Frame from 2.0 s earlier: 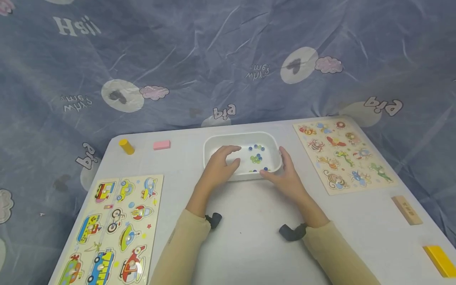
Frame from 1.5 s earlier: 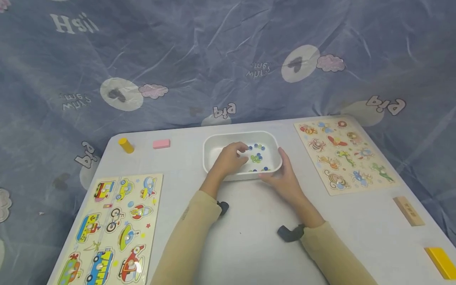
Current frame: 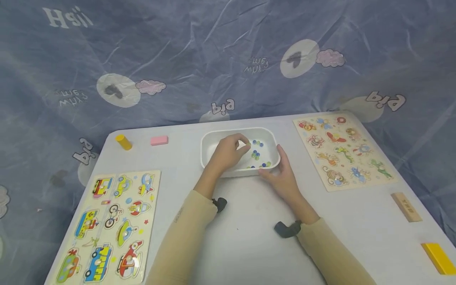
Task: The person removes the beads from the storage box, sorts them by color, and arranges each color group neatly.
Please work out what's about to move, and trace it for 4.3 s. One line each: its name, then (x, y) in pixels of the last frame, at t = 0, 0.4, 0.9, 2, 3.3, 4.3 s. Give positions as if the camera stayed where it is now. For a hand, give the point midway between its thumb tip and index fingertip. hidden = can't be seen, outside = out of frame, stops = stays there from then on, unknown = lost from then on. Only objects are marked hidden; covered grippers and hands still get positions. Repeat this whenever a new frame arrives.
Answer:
green glass bead: (249, 144) (227, 154) (191, 176) (193, 187) hidden (193, 187)
left hand: (254, 145) (232, 154) (197, 177) (198, 188) (200, 179) (262, 158)

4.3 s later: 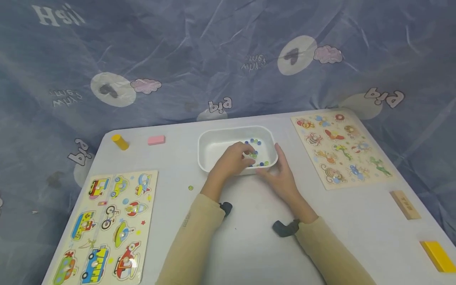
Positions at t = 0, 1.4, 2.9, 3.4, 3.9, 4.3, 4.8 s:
blue glass bead: (261, 164) hidden (202, 173) (189, 198) (187, 209) stops
left hand: (260, 157) (269, 164) (208, 176) (195, 199) (193, 210) stops

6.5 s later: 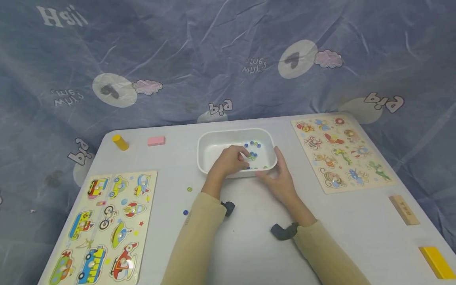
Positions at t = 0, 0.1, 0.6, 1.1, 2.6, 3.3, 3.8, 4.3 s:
blue glass bead: hidden hidden hidden hidden (206, 173) (198, 198) (197, 204) (196, 207)
left hand: (254, 161) (255, 162) (254, 167) (256, 166) (211, 174) (203, 201) (202, 206) (202, 209)

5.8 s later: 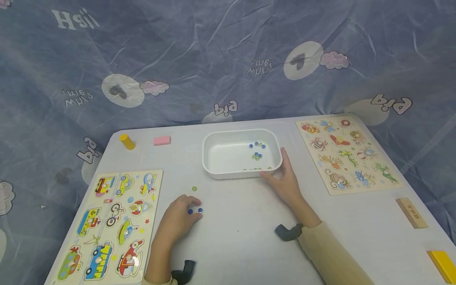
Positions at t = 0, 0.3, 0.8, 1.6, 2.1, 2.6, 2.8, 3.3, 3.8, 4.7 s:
left hand: (206, 210) (213, 205) (252, 174) (276, 164) (274, 169) (273, 170) (274, 171) (272, 170) (272, 166) (228, 155)

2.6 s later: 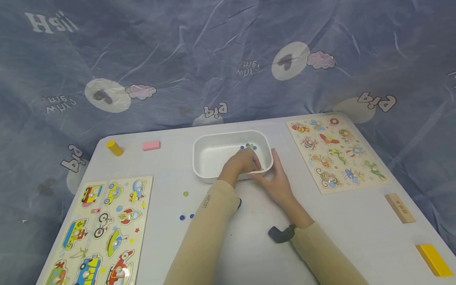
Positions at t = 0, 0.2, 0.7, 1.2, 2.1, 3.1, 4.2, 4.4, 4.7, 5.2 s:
green glass bead: hidden hidden hidden hidden (211, 157) (193, 191) stops
left hand: (265, 171) (265, 172) (264, 171) (263, 167) (217, 159) (198, 192) (194, 185) (196, 177) (219, 169) (245, 164)

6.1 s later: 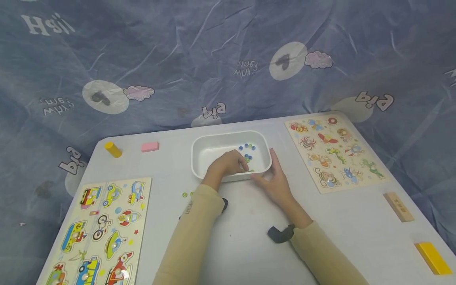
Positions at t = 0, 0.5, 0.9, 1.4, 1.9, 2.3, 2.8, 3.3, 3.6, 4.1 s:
pale translucent glass bead: hidden hidden hidden (254, 153) (240, 150) (210, 167) (200, 184) (200, 191) stops
left hand: (251, 172) (257, 171) (256, 168) (259, 155) (243, 154) (215, 168) (204, 185) (205, 193) stops

